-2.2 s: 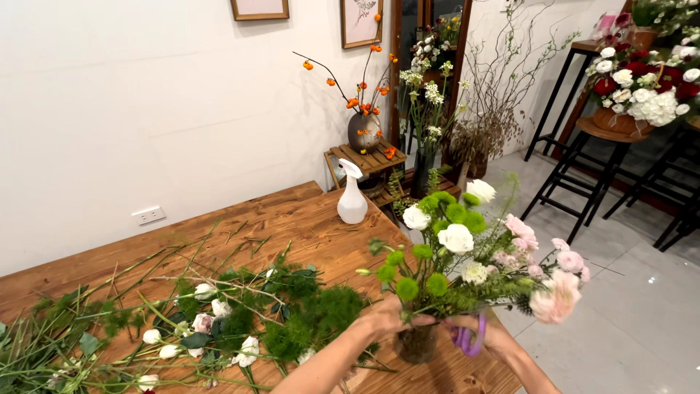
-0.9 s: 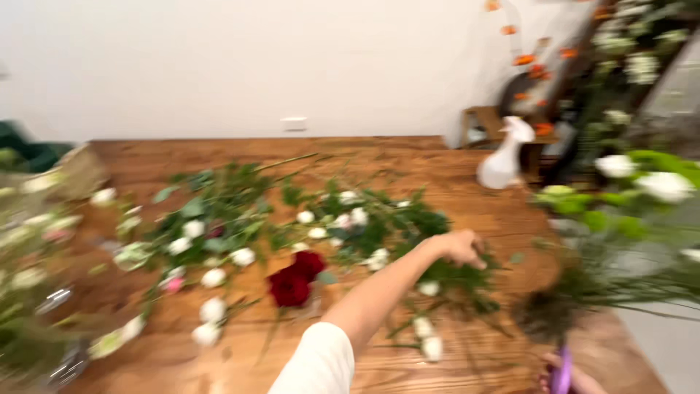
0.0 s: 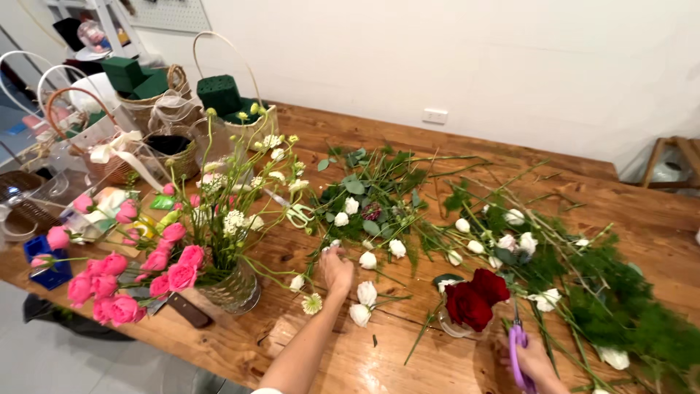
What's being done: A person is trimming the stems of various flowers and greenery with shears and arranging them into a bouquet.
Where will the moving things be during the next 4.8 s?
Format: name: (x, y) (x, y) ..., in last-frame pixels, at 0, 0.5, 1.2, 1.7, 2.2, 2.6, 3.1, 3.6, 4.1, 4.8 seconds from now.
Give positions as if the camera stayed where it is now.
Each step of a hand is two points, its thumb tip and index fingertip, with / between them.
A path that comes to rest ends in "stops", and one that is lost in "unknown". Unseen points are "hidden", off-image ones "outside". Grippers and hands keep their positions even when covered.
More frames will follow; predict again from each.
purple-handled shears: (517, 345) (516, 338) (519, 331) (552, 262) (519, 243) (518, 249) (535, 268) (556, 348) (554, 331) (529, 355)
white flower with leafy stem: hidden (335, 249) (425, 233) (426, 140) (410, 127) (391, 128) (271, 68) (383, 199) (395, 191) (401, 228)
left hand: (342, 262)/(345, 253) (339, 270)/(332, 257) (408, 214)/(415, 199) (415, 152)/(411, 127) (399, 147)/(404, 149) (387, 152)/(394, 155) (350, 85)/(368, 88) (443, 224)/(449, 224) (443, 230)/(451, 220) (384, 304)/(364, 281)
right hand: (501, 331)/(506, 337) (497, 333)/(493, 342) (501, 329)/(506, 327) (529, 249)/(522, 248) (497, 230)/(489, 229) (494, 235)/(488, 234) (536, 236)/(498, 248) (568, 318)/(521, 329) (552, 299)/(528, 325) (508, 339)/(500, 347)

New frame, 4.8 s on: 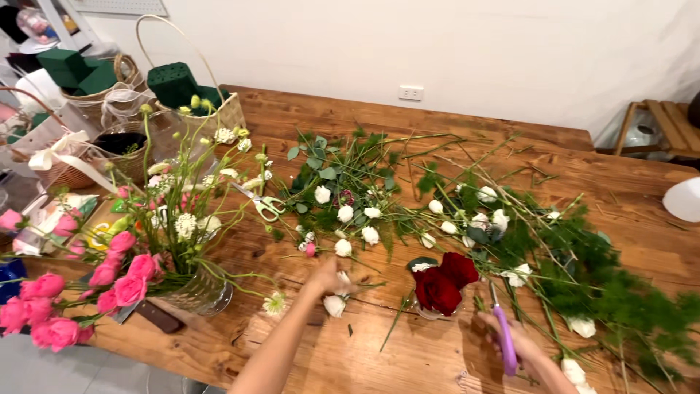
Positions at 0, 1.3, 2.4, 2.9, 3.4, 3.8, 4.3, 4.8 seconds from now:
purple-handled shears: (502, 328) (480, 341) (465, 314) (449, 313) (455, 309) (460, 307) (460, 303) (453, 290)
open white lisianthus: (342, 282) (373, 290) (364, 302) (375, 254) (423, 266) (447, 253) (432, 273) (420, 276)
ruffled white lisianthus: (335, 305) (369, 298) hidden hidden hidden hidden hidden (399, 281)
left hand: (359, 291)/(340, 268) (376, 284)/(371, 283) (357, 316)/(366, 295) (377, 267)/(390, 248) (407, 257)/(434, 261) (430, 257)/(452, 238) (421, 280)/(442, 261) (412, 253)/(432, 248)
right hand: (482, 314)/(475, 322) (457, 329)/(465, 332) (438, 318)/(455, 288) (453, 318)/(442, 296) (460, 318)/(447, 295) (460, 317)/(449, 295) (458, 315)/(449, 296) (434, 299)/(447, 291)

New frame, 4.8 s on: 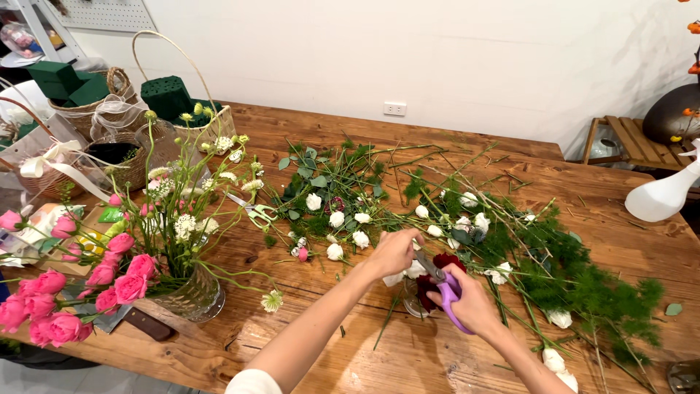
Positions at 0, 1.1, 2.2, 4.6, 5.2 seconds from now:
purple-handled shears: (444, 285) (456, 290) (410, 268) (409, 288) (425, 282)
open white lisianthus: (415, 268) (333, 302) stops
ruffled white lisianthus: (393, 278) hidden (333, 229) (321, 286) (321, 286)
left hand: (404, 252)/(423, 247) (404, 265)/(408, 260) (363, 263)/(363, 257) (282, 245)/(287, 239) (296, 216)/(284, 212)
right hand: (427, 294)/(439, 286) (438, 296)/(445, 288) (420, 281)/(408, 263) (407, 309)/(402, 289) (415, 298)/(429, 288)

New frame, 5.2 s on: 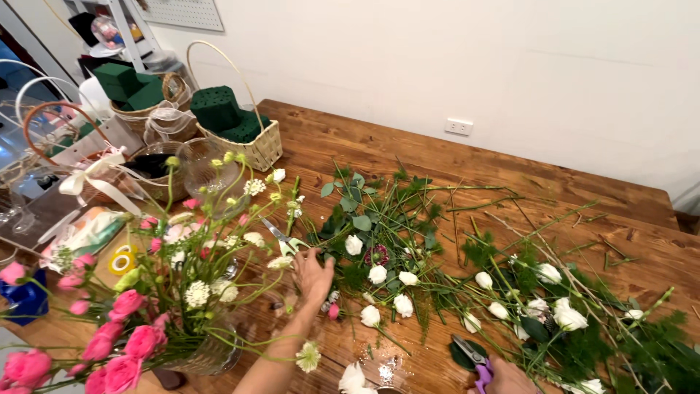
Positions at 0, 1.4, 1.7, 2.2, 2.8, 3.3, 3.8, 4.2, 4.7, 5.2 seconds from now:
purple-handled shears: (479, 368) (478, 370) (476, 369) (508, 317) (498, 317) (448, 350) (449, 379) (454, 384) (460, 382) outside
white scabiosa on a thin stem: hidden hidden hidden outside (425, 246) (360, 299) (338, 290) (350, 288) (400, 317) (378, 332)
left hand: (334, 260)/(321, 252) (391, 270)/(386, 280) (381, 247)/(381, 256) (428, 257)/(424, 268) (439, 324)/(448, 300) (428, 338)/(431, 338) (388, 335)/(386, 344) (400, 343)/(396, 348) (409, 392)/(403, 392) (351, 280)/(356, 278)
right hand: (464, 387)/(483, 376) (464, 393)/(486, 370) (462, 386)/(484, 367) (475, 304)/(491, 276) (472, 321)/(470, 314) (434, 371)/(426, 346) outside/(424, 373) outside/(430, 378) (440, 392)/(434, 375) outside

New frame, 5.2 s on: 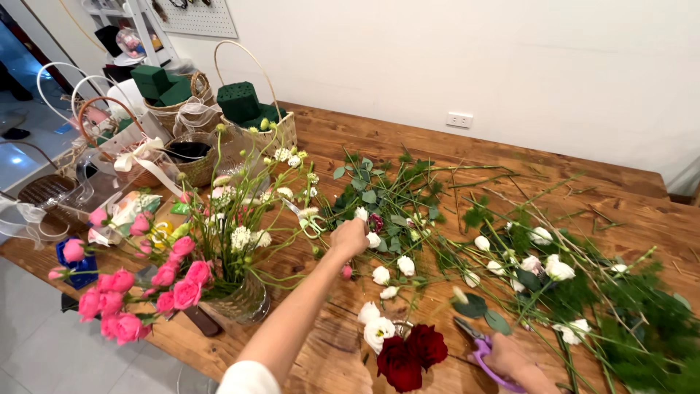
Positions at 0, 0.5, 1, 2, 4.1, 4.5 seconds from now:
small white flower: (373, 240) (374, 237) (388, 214) (439, 273) (446, 307) (446, 307)
round white rose-like flower: (361, 213) (361, 213) (361, 213) (361, 213) (400, 276) (407, 265)
left hand: (361, 242)/(365, 241) (368, 250)/(373, 230) (396, 220)/(395, 210) (430, 273)/(431, 253) (373, 246)/(388, 245) (391, 257)/(396, 257)
right hand: (465, 355)/(486, 351) (459, 352)/(480, 359) (464, 352)/(474, 361) (466, 345)/(477, 364) (472, 355)/(487, 368) (474, 361)/(485, 371)

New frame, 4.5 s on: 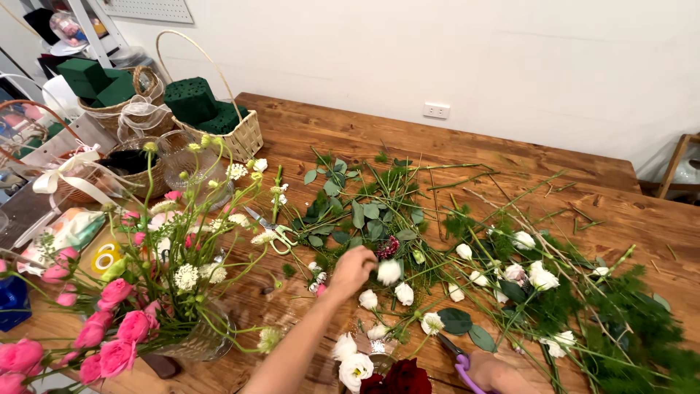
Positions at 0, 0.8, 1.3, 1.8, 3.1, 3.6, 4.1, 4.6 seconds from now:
purple-handled shears: (460, 361) (457, 356) (455, 355) (454, 356) (455, 350) (459, 336) (452, 321) (446, 323)
round white rose-like flower: (388, 271) (365, 272) (381, 334) (398, 339) hidden (395, 335) stops
short-stemmed white bloom: (260, 164) (260, 164) (260, 164) (260, 164) (260, 164) (260, 164) (268, 167) (359, 189)
left hand: (371, 266)/(377, 266) (373, 291)/(378, 303) (376, 358)/(379, 338) (397, 352)/(399, 346) (284, 181)/(277, 172) (291, 186)/(273, 151) (293, 192)/(266, 170) (364, 197)/(356, 185)
right hand: (460, 367)/(471, 376) (454, 347)/(464, 371) (457, 351)/(465, 373) (450, 350)/(464, 370) (451, 347)/(459, 349) (448, 353)/(458, 343) (444, 352)/(452, 339) (434, 330)/(437, 320)

